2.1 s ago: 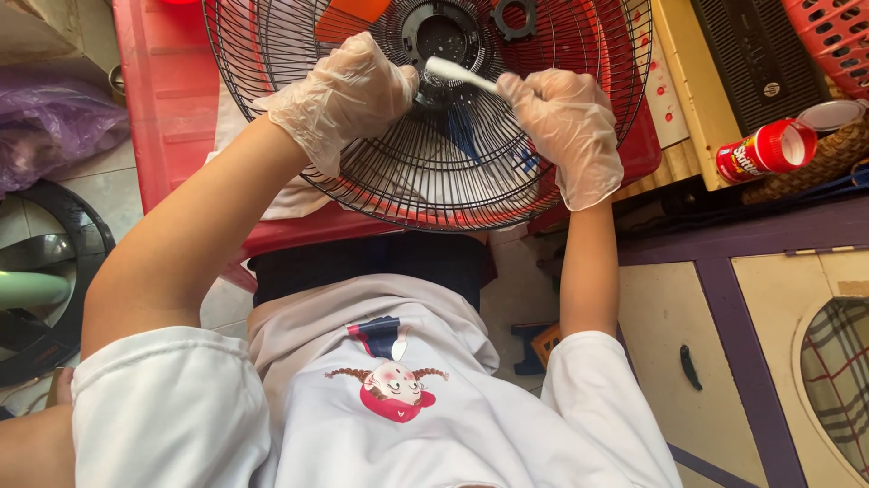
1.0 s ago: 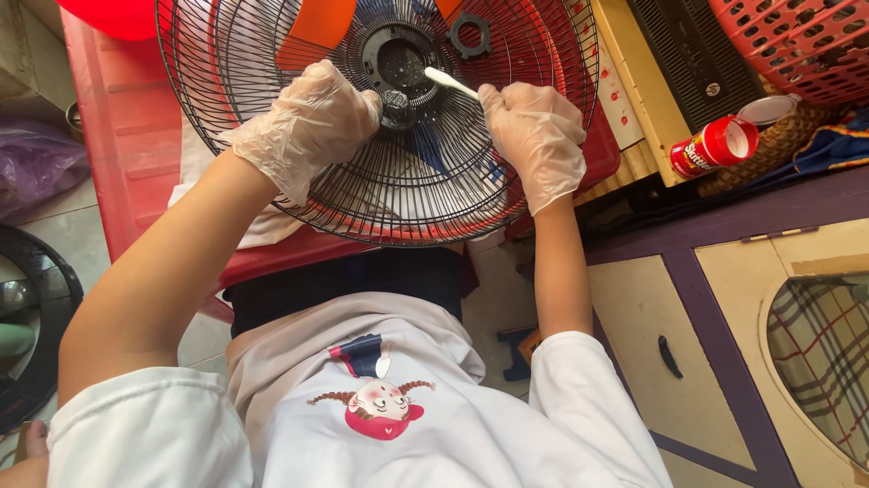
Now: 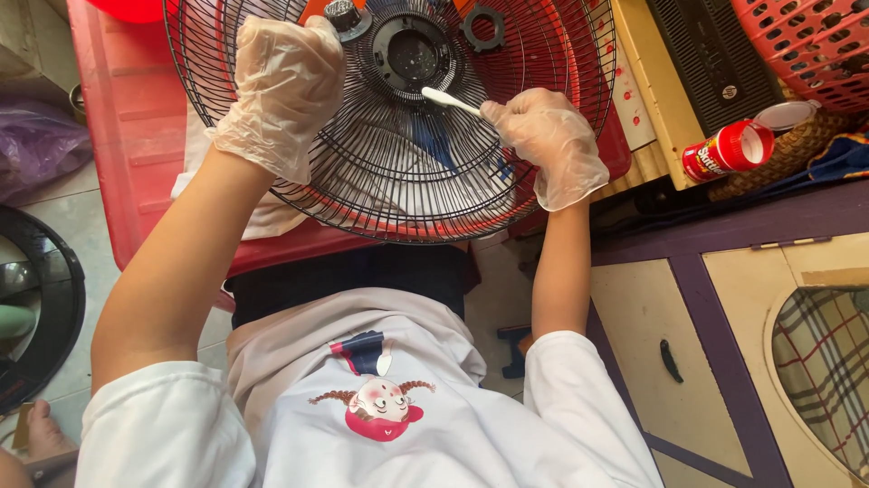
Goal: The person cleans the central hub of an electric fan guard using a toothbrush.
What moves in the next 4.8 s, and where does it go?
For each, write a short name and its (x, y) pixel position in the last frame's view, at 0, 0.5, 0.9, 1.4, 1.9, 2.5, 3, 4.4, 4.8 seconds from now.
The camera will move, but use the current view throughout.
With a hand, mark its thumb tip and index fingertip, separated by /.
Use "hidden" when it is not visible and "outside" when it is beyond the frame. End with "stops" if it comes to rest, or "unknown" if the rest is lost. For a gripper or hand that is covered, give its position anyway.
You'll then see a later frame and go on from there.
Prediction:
white toothbrush: (459, 103) (457, 97) (449, 115) (454, 117) (439, 148) (432, 188) (438, 166) (441, 140) (439, 139)
black plastic fan blade cap: (346, 19) (348, 28) (349, 34) (348, 31) (353, 39) (369, 45) (381, 94) (389, 134) (378, 144)
left hand: (298, 41)/(301, 25) (277, 39)/(300, 30) (294, 54)/(297, 35) (287, 46)/(290, 29) (290, 51)/(300, 45) (328, 52)/(327, 72) (346, 84)/(331, 99) (351, 129)/(369, 125) (381, 108)/(364, 141)
right hand: (487, 107)/(506, 128) (486, 101)/(506, 132) (478, 112)/(499, 132) (482, 114)/(499, 136) (469, 140)/(482, 149) (460, 176)/(471, 185) (463, 152)/(469, 152) (467, 129)/(480, 141) (466, 129)/(479, 145)

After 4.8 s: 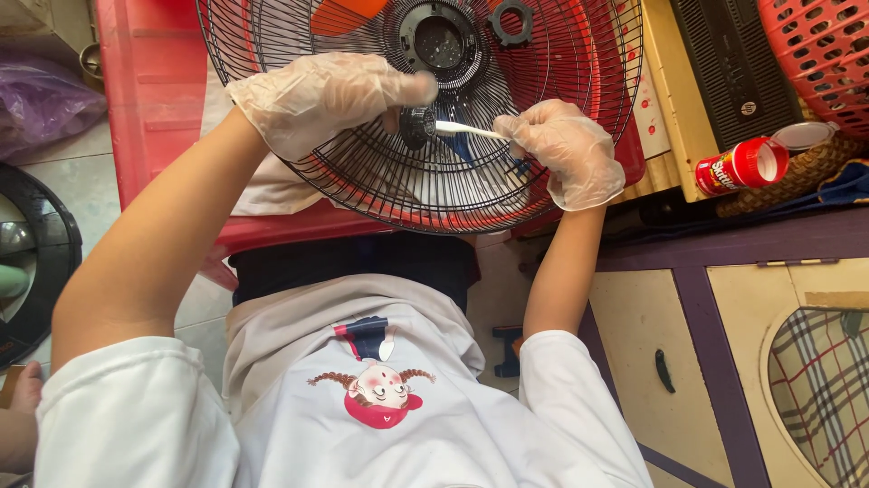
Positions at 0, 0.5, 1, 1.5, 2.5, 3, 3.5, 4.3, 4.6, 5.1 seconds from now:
white toothbrush: (471, 129) (479, 91) (466, 100) (459, 106) (448, 109) (456, 93) (455, 99) (466, 97) (450, 101) (469, 84)
black plastic fan blade cap: (415, 126) (414, 123) (413, 123) (406, 100) (413, 115) (416, 108) (431, 75) (409, 77) (428, 100) (416, 61)
left hand: (425, 88)/(401, 122) (403, 103)/(404, 104) (420, 92)/(406, 99) (379, 85)/(393, 88) (390, 92)/(401, 103) (391, 94)/(401, 93) (418, 47)/(423, 63) (398, 43)/(392, 93) (418, 55)/(408, 94) (410, 18)/(406, 70)
right hand: (500, 121)/(510, 139) (503, 94)/(520, 134) (495, 101)/(511, 134) (484, 106)/(511, 131) (477, 106)/(498, 124) (485, 93)/(510, 122) (482, 92)/(516, 115) (490, 97)/(515, 116) (477, 96)/(508, 119) (494, 86)/(522, 106)

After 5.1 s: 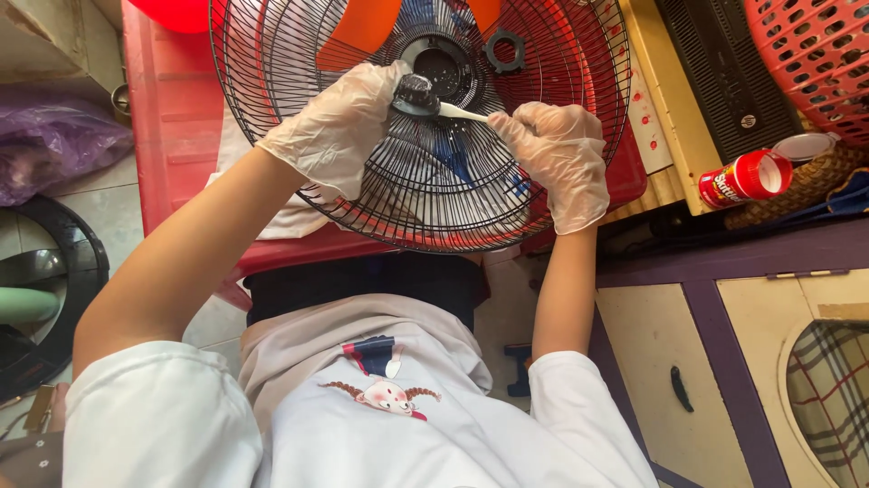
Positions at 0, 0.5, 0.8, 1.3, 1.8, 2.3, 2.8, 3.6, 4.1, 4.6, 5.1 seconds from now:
white toothbrush: (466, 114) (472, 104) (472, 106) (474, 94) (448, 120) (462, 118) (460, 126) (464, 124) (460, 128) (480, 101) (472, 122)
black plastic fan blade cap: (414, 96) (399, 72) (399, 77) (399, 87) (394, 105) (405, 107) (392, 91) (391, 119) (405, 133) (423, 126) (420, 118)
left hand: (408, 58)/(405, 104) (376, 35)/(384, 64) (382, 46)/(386, 79) (392, 85)/(391, 80) (379, 115)/(396, 87) (395, 107)/(395, 100) (371, 88)/(381, 94) (379, 109)/(392, 114) (391, 117)/(395, 119) (396, 127)/(397, 125) (399, 121)/(402, 117)
right hand: (489, 116)/(517, 132) (505, 112)/(514, 130) (507, 125)/(509, 133) (509, 104)/(509, 125) (477, 122)/(498, 151) (486, 118)/(512, 155) (488, 117)/(524, 164) (490, 122)/(522, 154) (486, 123)/(521, 160) (508, 112)/(534, 153) (498, 119)/(534, 165)

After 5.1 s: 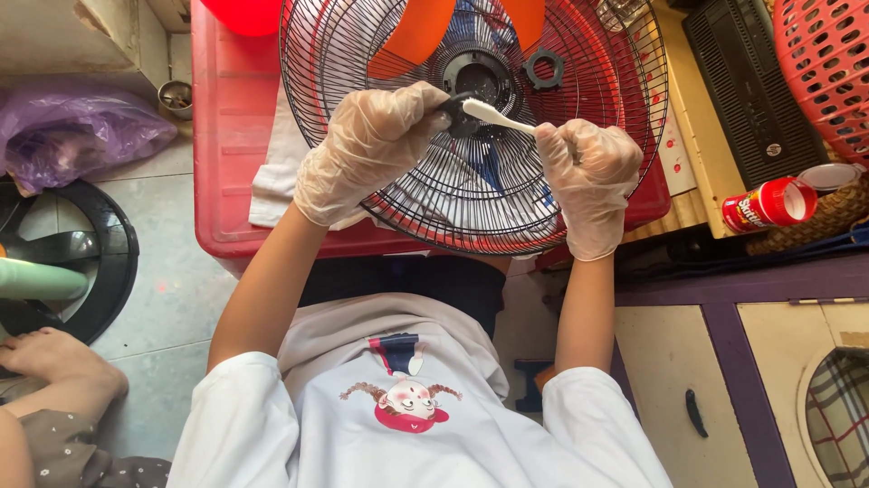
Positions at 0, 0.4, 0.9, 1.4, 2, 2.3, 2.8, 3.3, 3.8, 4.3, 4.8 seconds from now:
white toothbrush: (508, 122) (509, 122) (527, 91) (508, 126) (505, 123) (489, 131) (493, 121) (498, 117) (498, 126) (521, 93) (516, 100)
black plastic fan blade cap: (459, 115) (458, 112) (453, 101) (464, 113) (460, 111) (444, 122) (458, 107) (448, 107) (456, 118) (409, 105) (425, 91)
left hand: (438, 117)/(442, 113) (437, 118)/(450, 111) (434, 116)/(444, 104) (446, 118)/(453, 114) (448, 116)/(451, 103) (443, 106)/(439, 104) (443, 133)/(456, 82) (438, 114)/(445, 87) (440, 112)/(447, 80) (405, 68)/(383, 33) (404, 108)/(405, 56)
right hand: (535, 121)/(566, 168) (538, 118)/(564, 165) (560, 106)/(576, 154) (546, 120)/(574, 171) (545, 116)/(567, 172) (529, 118)/(558, 169) (527, 118)/(556, 165) (527, 119)/(554, 165) (519, 121)/(553, 166) (554, 106)/(577, 142) (549, 108)/(563, 152)

